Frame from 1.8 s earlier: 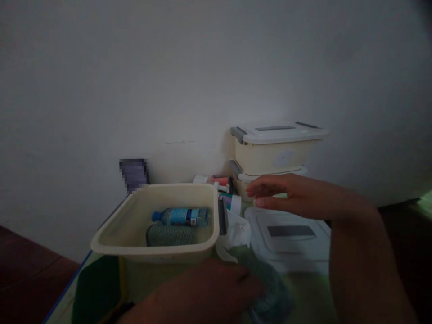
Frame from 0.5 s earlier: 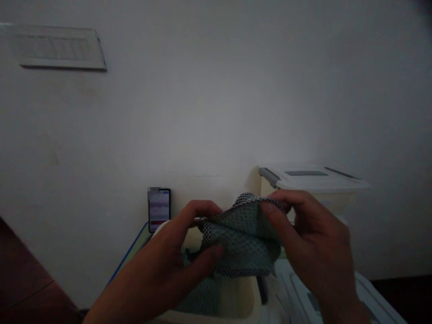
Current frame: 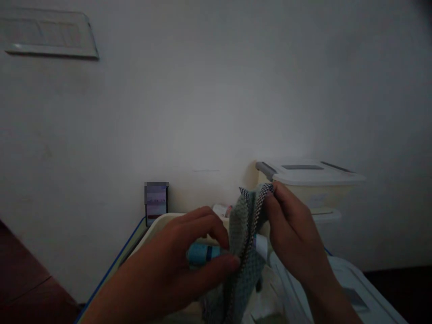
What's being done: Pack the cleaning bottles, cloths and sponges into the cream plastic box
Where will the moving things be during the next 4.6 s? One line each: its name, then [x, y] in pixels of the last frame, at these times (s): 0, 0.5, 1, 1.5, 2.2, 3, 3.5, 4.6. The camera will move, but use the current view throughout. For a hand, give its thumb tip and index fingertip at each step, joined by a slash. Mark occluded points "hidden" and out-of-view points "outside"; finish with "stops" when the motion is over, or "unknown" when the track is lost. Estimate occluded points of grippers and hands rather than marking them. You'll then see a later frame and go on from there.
green cloth with checkered trim: [244, 257] [253, 267] [236, 256] [232, 261] [224, 243] [248, 239] [228, 250] [243, 262]
left hand: [229, 260]/[224, 258] [220, 250]/[222, 256] [220, 250]/[218, 228] [226, 234]/[223, 242] [221, 230]/[218, 232] [184, 184]/[179, 185] [172, 180]/[172, 182] [225, 285]/[232, 238]
right hand: [262, 192]/[263, 214] [258, 193]/[268, 224] [244, 208]/[243, 206] [245, 214]/[240, 226] [236, 238]/[236, 246] [306, 182]/[309, 185] [281, 180]/[255, 199] [246, 234]/[243, 240]

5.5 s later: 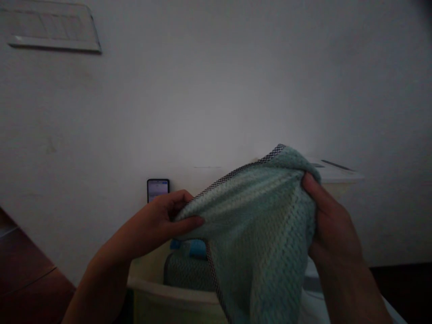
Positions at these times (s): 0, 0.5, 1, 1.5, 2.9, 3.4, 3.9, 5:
green cloth with checkered trim: [260, 229] [237, 233] [220, 247] [223, 239] stops
left hand: [202, 222]/[198, 221] [177, 174]/[181, 166] [202, 189]/[199, 185] [176, 172]/[182, 189] [184, 174]/[180, 194] [183, 174]/[178, 193] stops
right hand: [298, 173]/[286, 175] [281, 176]/[269, 176] [262, 195]/[256, 182] [280, 176]/[268, 176] [280, 172]/[260, 170] stops

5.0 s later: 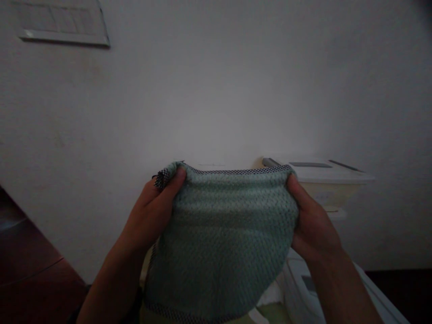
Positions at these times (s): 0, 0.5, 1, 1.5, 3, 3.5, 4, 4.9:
green cloth with checkered trim: [223, 240] [223, 240] [227, 235] [240, 233] [236, 236] [235, 237] [239, 214] [235, 219]
left hand: [183, 171]/[178, 192] [182, 168]/[181, 186] [198, 190]/[199, 185] [199, 186]/[201, 185] unknown
right hand: [283, 173]/[264, 170] [283, 173]/[265, 171] [281, 190]/[269, 191] [296, 173]/[278, 191] [296, 173]/[280, 182] [295, 174]/[274, 183] [281, 200]/[281, 192] [309, 264]/[332, 252]

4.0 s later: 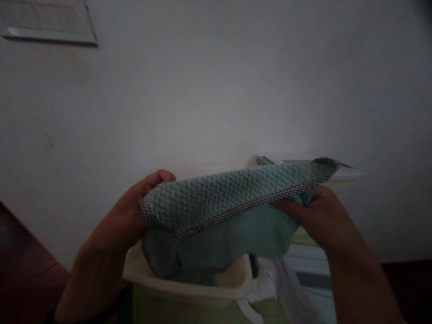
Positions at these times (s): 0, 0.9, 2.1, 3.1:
green cloth with checkered trim: [228, 214] [223, 219] [237, 207] [228, 190]
left hand: [177, 199]/[173, 188] [166, 184]/[166, 171] [173, 184]/[162, 170] [158, 168]/[161, 178]
right hand: [271, 199]/[271, 191] [295, 262]/[318, 249] [300, 181]/[305, 174] [322, 176]/[303, 172]

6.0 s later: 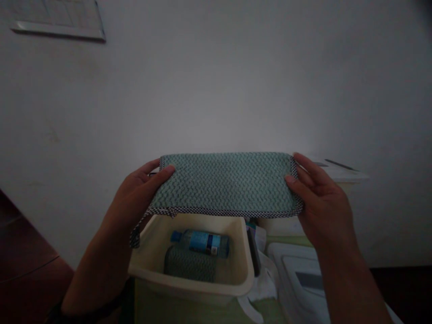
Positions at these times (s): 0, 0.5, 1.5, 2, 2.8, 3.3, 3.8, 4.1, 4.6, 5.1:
green cloth with checkered trim: [228, 184] [231, 186] [215, 254] [244, 234] [241, 224] [231, 217] [228, 215] [227, 224] [230, 211] [216, 210]
right hand: [286, 176]/[295, 156] [285, 180]/[295, 157] [240, 253]/[231, 246] [255, 193]/[248, 182] [257, 188]/[256, 176] [254, 187]/[261, 170] [247, 209]/[249, 173] [253, 198]/[249, 180] [255, 199]/[251, 176] [238, 207]/[237, 183]

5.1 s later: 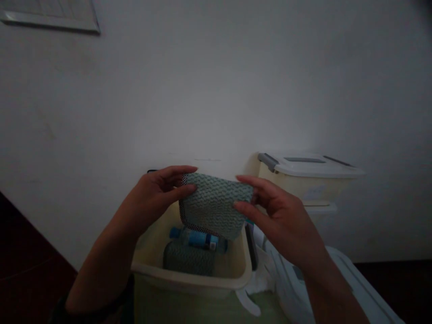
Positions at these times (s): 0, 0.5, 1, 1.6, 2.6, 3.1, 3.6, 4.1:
green cloth with checkered trim: [215, 205] [216, 202] [226, 211] [227, 202] [212, 220] [198, 243] [196, 261] [191, 264]
left hand: [198, 185]/[199, 171] [194, 186]/[193, 178] [205, 175]/[204, 167] [217, 195]/[212, 181] [193, 200]/[195, 215] [188, 237]/[192, 228] [182, 263]/[184, 267] [184, 230]/[185, 231]
right hand: [237, 202]/[236, 179] [245, 195]/[241, 189] [246, 183]/[246, 179] [239, 216]/[231, 200] [245, 217]/[232, 217] [218, 242]/[210, 242] [218, 263]/[208, 274] [221, 225]/[215, 216]

